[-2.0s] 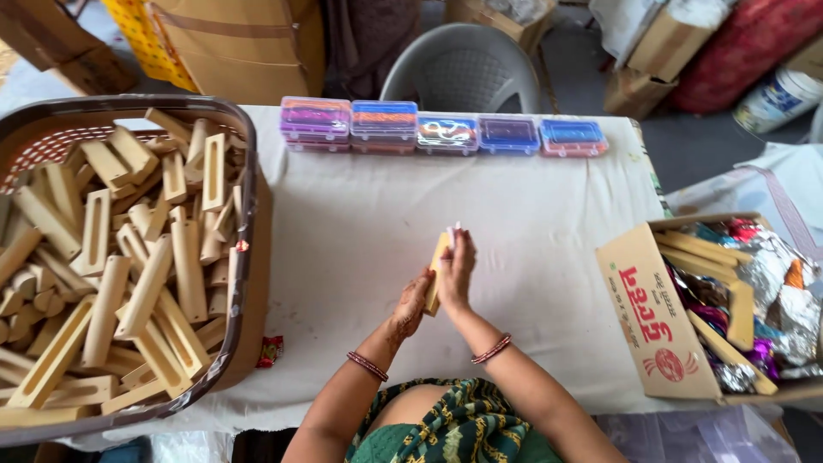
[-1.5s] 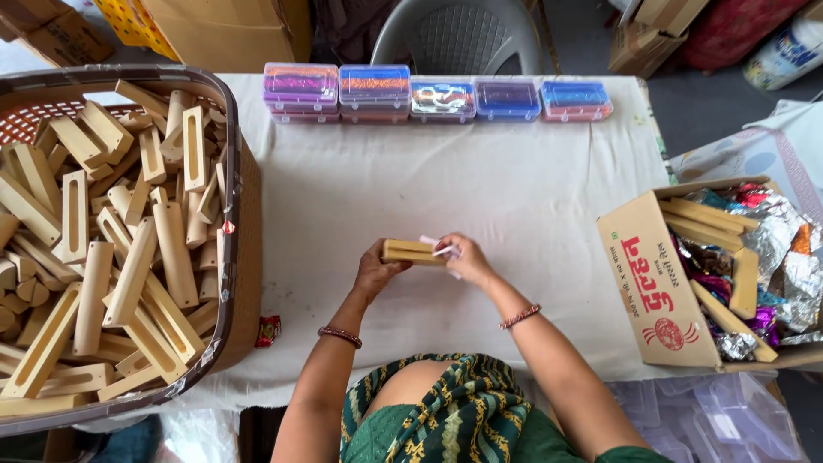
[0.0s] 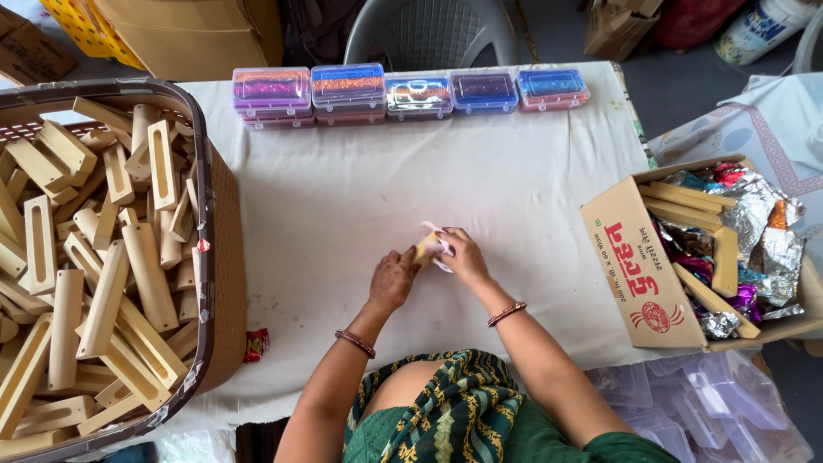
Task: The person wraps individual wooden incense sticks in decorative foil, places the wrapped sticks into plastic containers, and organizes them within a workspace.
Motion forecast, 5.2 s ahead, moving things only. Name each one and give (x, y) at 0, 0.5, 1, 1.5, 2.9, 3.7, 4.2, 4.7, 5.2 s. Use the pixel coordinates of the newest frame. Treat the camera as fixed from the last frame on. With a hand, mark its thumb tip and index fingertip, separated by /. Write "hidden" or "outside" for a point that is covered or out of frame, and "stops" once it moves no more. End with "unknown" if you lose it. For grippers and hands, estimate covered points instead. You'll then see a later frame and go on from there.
pair of slotted wooden blocks: (423, 250) (438, 256) (440, 252) (435, 242) (424, 249) (414, 248) (421, 247) (407, 257) (416, 252)
pale pink cloth: (440, 244) (455, 213) (432, 243) (408, 240) (396, 264) (426, 257) (395, 254) (411, 249) (432, 237)
left hand: (418, 266)/(413, 246) (420, 256)/(433, 250) (412, 257)/(425, 254) (420, 258)/(412, 238) (391, 273)/(386, 256) (405, 275)/(390, 242) (402, 283)/(380, 240) stops
right hand: (438, 256)/(435, 234) (459, 212)/(457, 211) (416, 264)/(420, 243) (408, 240)/(415, 222) (390, 262)/(389, 240) (421, 265)/(425, 255) (399, 252)/(397, 241) (399, 255)/(411, 220) (421, 246)/(426, 235)

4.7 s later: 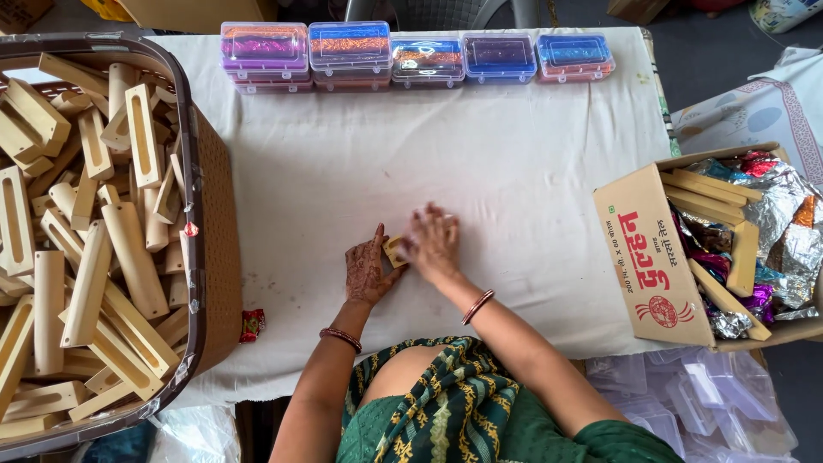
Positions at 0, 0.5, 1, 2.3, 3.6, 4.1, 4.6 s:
pair of slotted wooden blocks: (409, 247) (418, 242) (419, 241) (423, 239) (419, 237) (429, 235) (422, 239)
pale pink cloth: (414, 239) (436, 226) (438, 227) (414, 235) (428, 221) (419, 213) (462, 220)
left hand: (404, 271)/(380, 224) (406, 271)/(381, 224) (405, 271)/(379, 223) (405, 270)/(382, 224) (403, 268)/(378, 221) (398, 270)/(380, 222) (403, 261)/(393, 249)
right hand: (401, 245)/(414, 209) (424, 236)/(429, 225) (426, 236)/(425, 228) (413, 240)/(411, 234) (413, 251)/(410, 218) (393, 266)/(395, 232) (442, 248)/(444, 213)

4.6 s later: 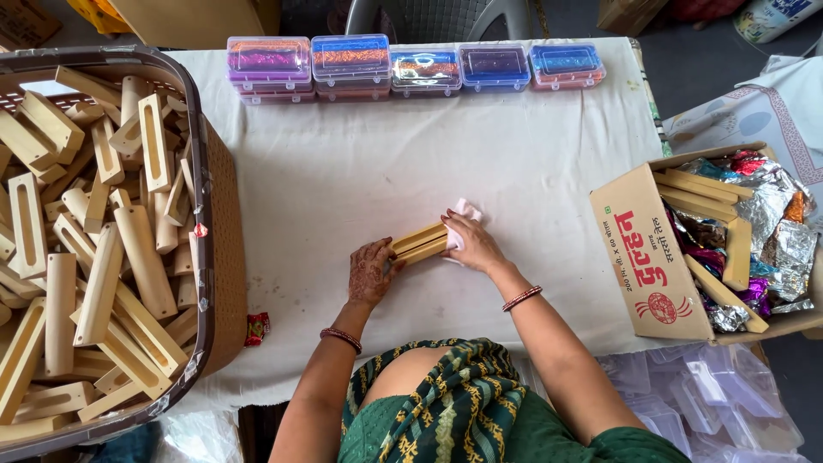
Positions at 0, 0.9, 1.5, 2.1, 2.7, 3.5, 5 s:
pair of slotted wooden blocks: (422, 243) (415, 249) (422, 250) (425, 243) (427, 236) (440, 235) (417, 262)
pale pink cloth: (460, 224) (441, 218) (416, 236) (446, 222) (425, 237) (416, 257) (501, 242)
left hand: (404, 265)/(393, 253) (402, 273)/(384, 225) (394, 276)/(383, 234) (420, 252)/(424, 234) (409, 244)/(424, 236) (416, 244)/(429, 240) (399, 281)/(388, 261)
right hand: (442, 252)/(443, 218) (419, 247)/(418, 225) (405, 254)/(403, 233) (435, 245)/(434, 233) (420, 238)/(422, 230) (406, 265)/(405, 240) (507, 235)/(511, 220)

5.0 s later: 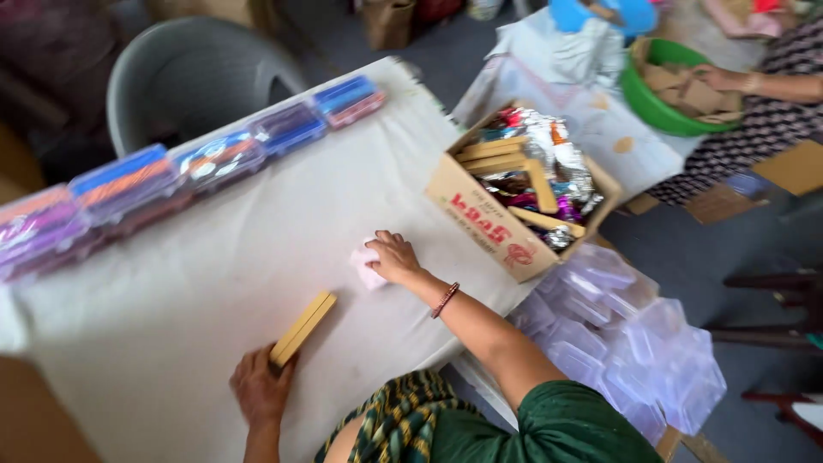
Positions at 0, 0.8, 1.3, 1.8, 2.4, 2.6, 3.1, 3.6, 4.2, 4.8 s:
pair of slotted wooden blocks: (302, 328) (301, 330) (300, 328) (303, 323) (292, 333) (290, 333) (308, 327) (296, 344) (303, 318) (297, 318)
brown and silver foil sheet: hidden hidden (500, 170) (373, 196) (283, 306) (271, 306) (280, 303) (286, 282) (279, 295) (296, 311)
left hand: (295, 356)/(274, 343) (293, 362)/(269, 346) (293, 358)/(267, 343) (322, 299)/(280, 274) (250, 338)/(244, 307) (258, 335)/(247, 304) (249, 327)/(243, 307) (281, 326)/(271, 296) (265, 343)/(250, 318) (288, 343)/(269, 311)
right hand: (374, 254)/(370, 240) (506, 201)/(505, 191) (498, 185)/(499, 182) (352, 249)/(351, 241) (301, 317)/(296, 311) (298, 326)/(287, 305) (335, 331)/(307, 298) (327, 346)/(292, 330) (326, 318)/(307, 301) (311, 311)/(300, 290)

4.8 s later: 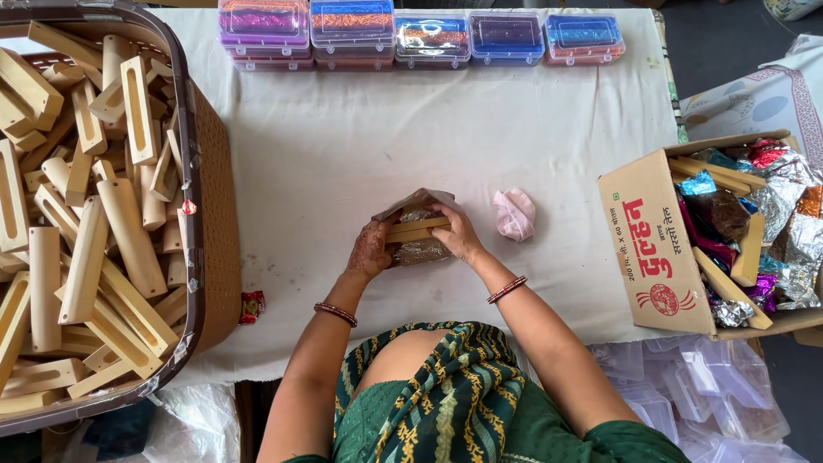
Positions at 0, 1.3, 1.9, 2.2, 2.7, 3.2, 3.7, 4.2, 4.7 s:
brown and silver foil sheet: (418, 224) (418, 218) (416, 210) (410, 193) (411, 189) (408, 191) (410, 190) (405, 198) (405, 199)
left hand: (398, 246)/(399, 211) (402, 224)/(400, 221) (402, 214)/(400, 211) (398, 213)/(395, 202) (400, 209)/(396, 202) (399, 209)/(393, 204) (410, 234)/(410, 217) (410, 240)/(410, 215) (411, 242)/(405, 218)
right hand: (429, 232)/(429, 209) (444, 219)/(448, 204) (438, 211)/(450, 204) (436, 210)/(442, 206) (424, 234)/(415, 225) (427, 228)/(417, 206) (433, 227)/(416, 207) (423, 238)/(416, 209) (421, 237)/(418, 217)

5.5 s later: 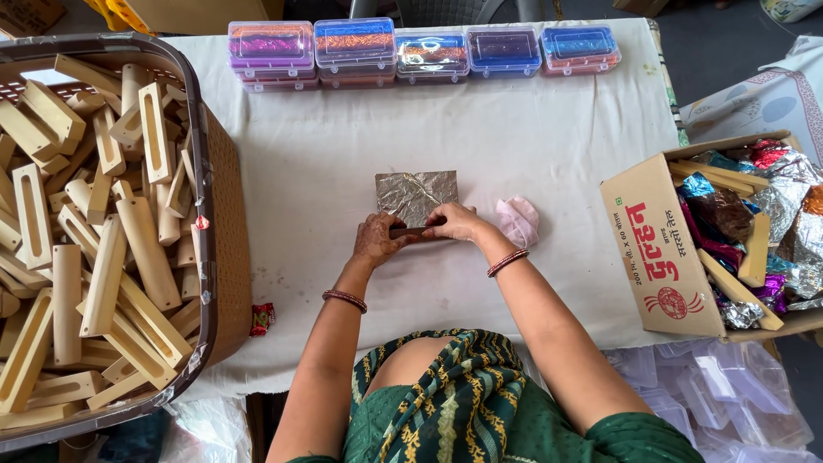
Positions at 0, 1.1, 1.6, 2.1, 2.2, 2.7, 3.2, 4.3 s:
left hand: (413, 242)/(401, 229) (397, 220)/(395, 214) (400, 212)/(397, 207) (403, 216)/(399, 212) (403, 216)/(398, 214) (401, 230)/(397, 221) (400, 225)/(393, 212) (404, 226)/(398, 222)
right hand: (422, 238)/(428, 225) (423, 230)/(409, 225) (425, 222)/(409, 214) (430, 216)/(432, 202) (426, 221)/(429, 204) (423, 233)/(409, 225) (427, 225)/(409, 220) (431, 226)/(430, 211)

